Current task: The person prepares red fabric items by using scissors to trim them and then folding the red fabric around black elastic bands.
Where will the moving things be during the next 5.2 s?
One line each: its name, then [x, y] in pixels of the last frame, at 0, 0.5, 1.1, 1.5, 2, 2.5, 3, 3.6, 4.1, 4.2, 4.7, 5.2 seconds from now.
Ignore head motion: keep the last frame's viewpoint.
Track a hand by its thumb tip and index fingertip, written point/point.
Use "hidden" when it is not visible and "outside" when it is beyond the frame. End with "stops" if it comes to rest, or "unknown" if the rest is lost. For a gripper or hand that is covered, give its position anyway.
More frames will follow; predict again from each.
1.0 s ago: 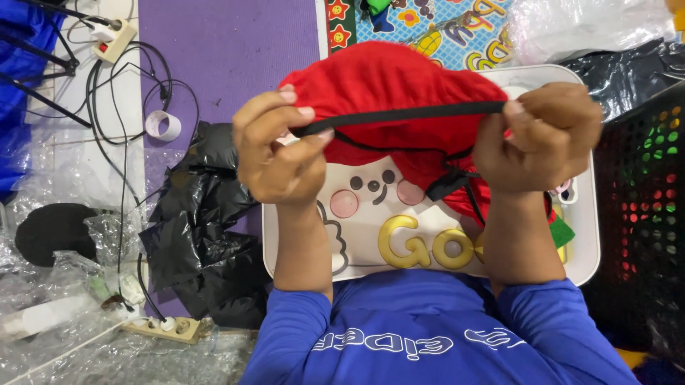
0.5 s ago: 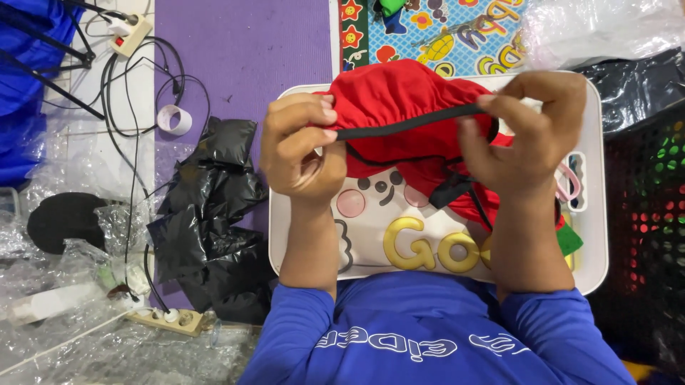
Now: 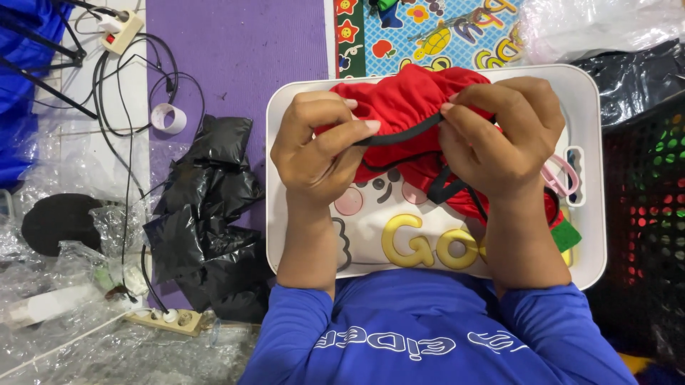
red fabric item with black elastic trim: [415, 128] [409, 143] [419, 146] [416, 152] [431, 147] [426, 145] [443, 128] [433, 142] [428, 159] [420, 162] [423, 167] [426, 166]
left hand: [376, 131]/[372, 127] [323, 102]/[333, 115] [389, 127]/[390, 112] [397, 129]/[397, 131] [357, 116]/[341, 141] [348, 118]/[338, 137] [378, 116]/[367, 111] [384, 117]/[382, 101] [376, 147]/[378, 149] [350, 142]/[355, 151] [347, 138]/[355, 149] [342, 151]/[351, 146]
right hand: [445, 103]/[448, 110] [464, 111]/[466, 105] [477, 97]/[485, 93] [443, 114]/[444, 117] [506, 98]/[506, 122] [512, 100]/[510, 117] [535, 89]/[535, 111] [476, 111]/[473, 70] [459, 126]/[460, 132] [476, 120]/[474, 134] [503, 110]/[498, 125] [505, 113]/[497, 120]

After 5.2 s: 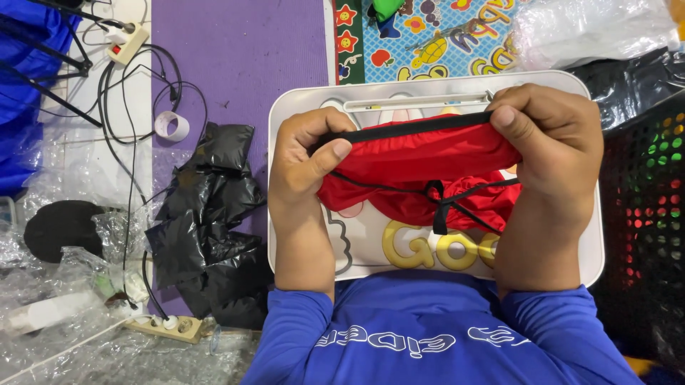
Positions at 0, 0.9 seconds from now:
left hand: [340, 151]/[350, 147] [391, 124]/[384, 135]
right hand: [499, 114]/[491, 121] [445, 116]/[454, 122]

